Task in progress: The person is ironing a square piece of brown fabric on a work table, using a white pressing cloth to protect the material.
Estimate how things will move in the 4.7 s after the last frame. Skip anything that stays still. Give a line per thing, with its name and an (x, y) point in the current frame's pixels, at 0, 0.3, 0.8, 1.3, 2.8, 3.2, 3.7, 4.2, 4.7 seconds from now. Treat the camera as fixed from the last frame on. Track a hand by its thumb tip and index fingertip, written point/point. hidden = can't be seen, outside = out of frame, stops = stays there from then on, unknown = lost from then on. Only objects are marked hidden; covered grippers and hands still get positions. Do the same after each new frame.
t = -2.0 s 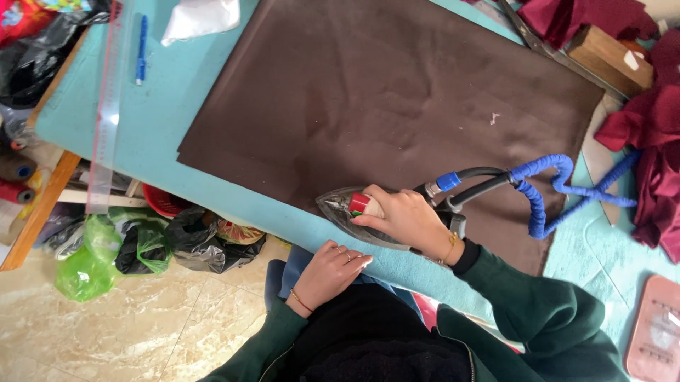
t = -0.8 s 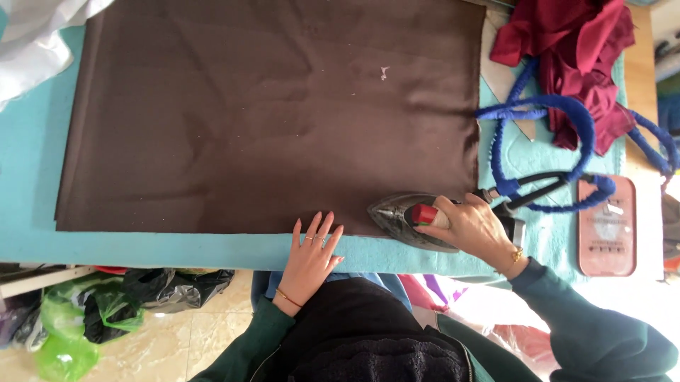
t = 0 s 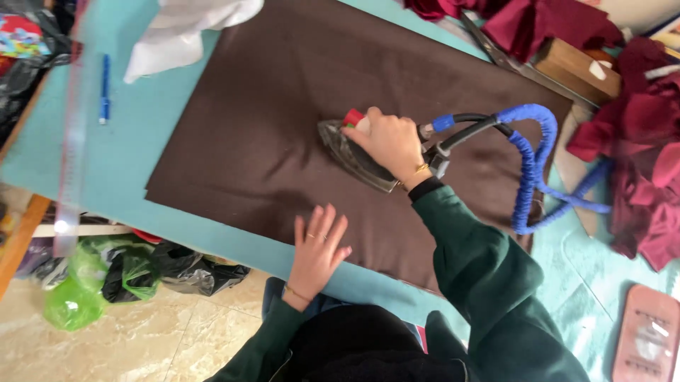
steam iron with blue hose: (370, 152) (367, 147) (363, 145) (363, 147) (363, 147) (366, 169) (352, 205) (299, 140) (298, 141)
left hand: (350, 246)/(345, 220) (288, 206)/(269, 179) (183, 192)/(141, 186) (314, 167)/(295, 138) (217, 220)/(179, 202) (256, 215)/(221, 197) (251, 213)/(223, 201) stops
right hand: (344, 137)/(375, 126) (342, 128)/(374, 120) (347, 128)/(378, 121) (346, 129)/(377, 118) (345, 125)/(375, 119) (349, 153)/(381, 149) (338, 203)/(364, 189) (273, 126)/(306, 117) (272, 128)/(303, 116)

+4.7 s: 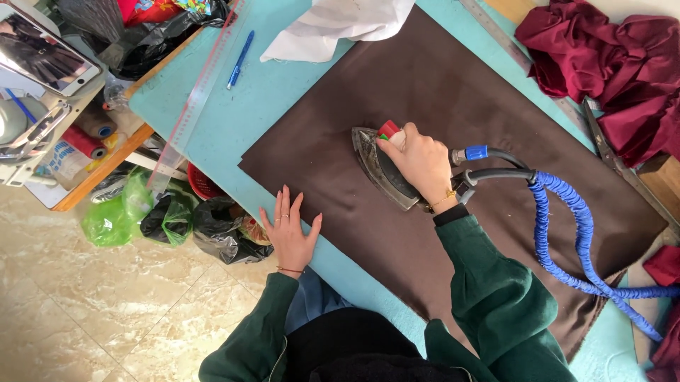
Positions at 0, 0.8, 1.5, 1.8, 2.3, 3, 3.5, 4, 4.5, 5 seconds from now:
steam iron with blue hose: (394, 166) (413, 131) (419, 202) (401, 253) (347, 221) (342, 222) (381, 260) (312, 205) (292, 193) (292, 191)
left hand: (321, 213)/(302, 195) (323, 214)/(307, 194) (324, 213)/(309, 191) (318, 213)/(304, 196) (285, 225)/(259, 220) (271, 232)/(268, 228) stops
right hand: (377, 146)/(407, 145) (398, 101)/(428, 100) (407, 188)/(434, 186) (385, 252)/(402, 235) (327, 215)/(355, 207) (324, 218)/(349, 205) (370, 257)/(391, 245) (289, 196)/(319, 185) (264, 182)/(295, 173) (265, 180)/(293, 170)

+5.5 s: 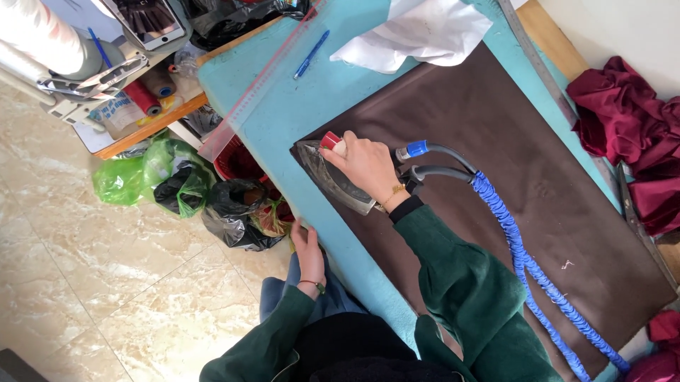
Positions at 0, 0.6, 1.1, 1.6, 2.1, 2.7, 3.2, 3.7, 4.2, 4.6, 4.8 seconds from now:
steam iron with blue hose: (342, 174) (378, 197) (382, 180) (381, 164) (367, 172) (396, 153) (409, 145) (386, 165) (360, 179) (357, 183) (351, 188)
left hand: (309, 225)/(296, 216) (343, 201)/(330, 180) (341, 204)/(333, 185) (339, 204)/(333, 185) (337, 204)/(331, 185) (338, 206)/(329, 186) (339, 206)/(327, 186) (334, 205)/(324, 184) (326, 204)/(312, 184) (320, 205)/(307, 187) (319, 205)/(305, 187)
right hand: (322, 154)/(346, 154) (362, 182)/(387, 183) (368, 165)/(392, 162) (366, 145)/(390, 145) (347, 159)/(369, 151) (382, 127)/(409, 131) (399, 119)/(423, 124) (372, 143)/(394, 145) (342, 165)/(366, 162) (337, 171)/(359, 165) (334, 176)/(353, 170)

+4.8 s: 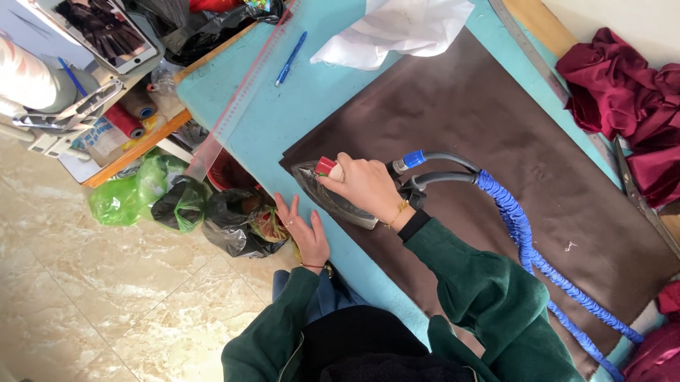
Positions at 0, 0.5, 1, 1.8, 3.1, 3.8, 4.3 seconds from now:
steam iron with blue hose: (340, 192) (372, 178) (408, 130) (414, 124) (418, 120) (427, 115) (441, 102)
white pressing cloth: (397, 28) (397, 28) (397, 28) (406, 11) (370, 15) stops
left hand: (312, 211)/(296, 194) (338, 207)/(329, 193) (335, 210)/(327, 190) (369, 61)/(379, 19) (327, 166)/(303, 140) (314, 169)/(296, 142) (315, 167)/(297, 142)
right hand: (321, 182)/(341, 173) (353, 161)/(381, 154) (394, 104)/(421, 108) (398, 103)/(424, 101) (401, 103)/(423, 95) (415, 88)/(441, 91) (435, 72)/(458, 77)

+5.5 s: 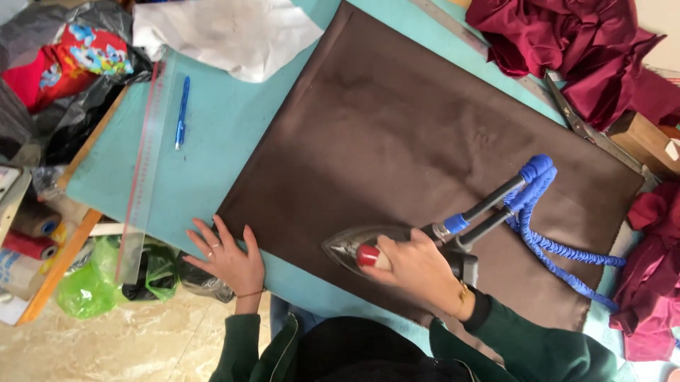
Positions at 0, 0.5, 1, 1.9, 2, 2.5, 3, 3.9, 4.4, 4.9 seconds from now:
steam iron with blue hose: (382, 258) (349, 241) (351, 268) (279, 255) (280, 256) (297, 229) (352, 138) (359, 112) (371, 87) (372, 85)
left hand: (248, 227)/(217, 215) (237, 231)/(209, 220) (230, 236)/(208, 224) (216, 249)/(205, 232) (215, 249)/(205, 232) (272, 252)/(252, 241) (276, 254)/(253, 238) (290, 233)/(247, 216) (276, 239)/(236, 223) (271, 244)/(239, 225)
right hand: (361, 270)/(386, 254) (329, 241)/(355, 223) (334, 267)/(359, 245) (250, 253)/(275, 230) (249, 256)/(274, 232) (268, 222)/(294, 201) (330, 115)/(361, 107) (336, 78)/(368, 80) (354, 48)/(382, 57) (354, 49)/(382, 56)

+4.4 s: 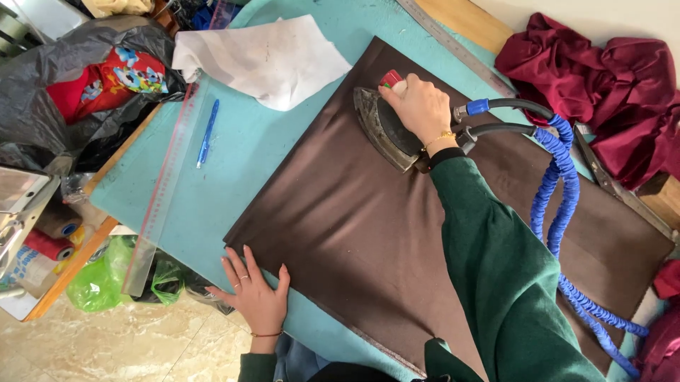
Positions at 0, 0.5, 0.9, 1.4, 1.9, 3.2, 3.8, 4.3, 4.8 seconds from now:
steam iron with blue hose: (393, 125) (394, 124) (393, 166) (423, 314) (439, 242) (452, 182) (458, 155) (458, 159) (481, 241)
left hand: (283, 266)/(245, 246) (277, 271)/(249, 249) (277, 272)/(251, 250) (309, 278)/(296, 257) (367, 320)/(366, 306) (436, 329)/(439, 312) (453, 331)/(469, 293) (452, 331)/(469, 294) (453, 367)/(471, 342)
right hand: (381, 87)/(408, 97) (380, 89)/(407, 97) (376, 139)/(404, 139) (401, 323)/(430, 306) (422, 227)/(452, 224) (436, 159)/(470, 162) (444, 123)/(476, 124) (449, 128)/(476, 132) (469, 219)/(500, 218)

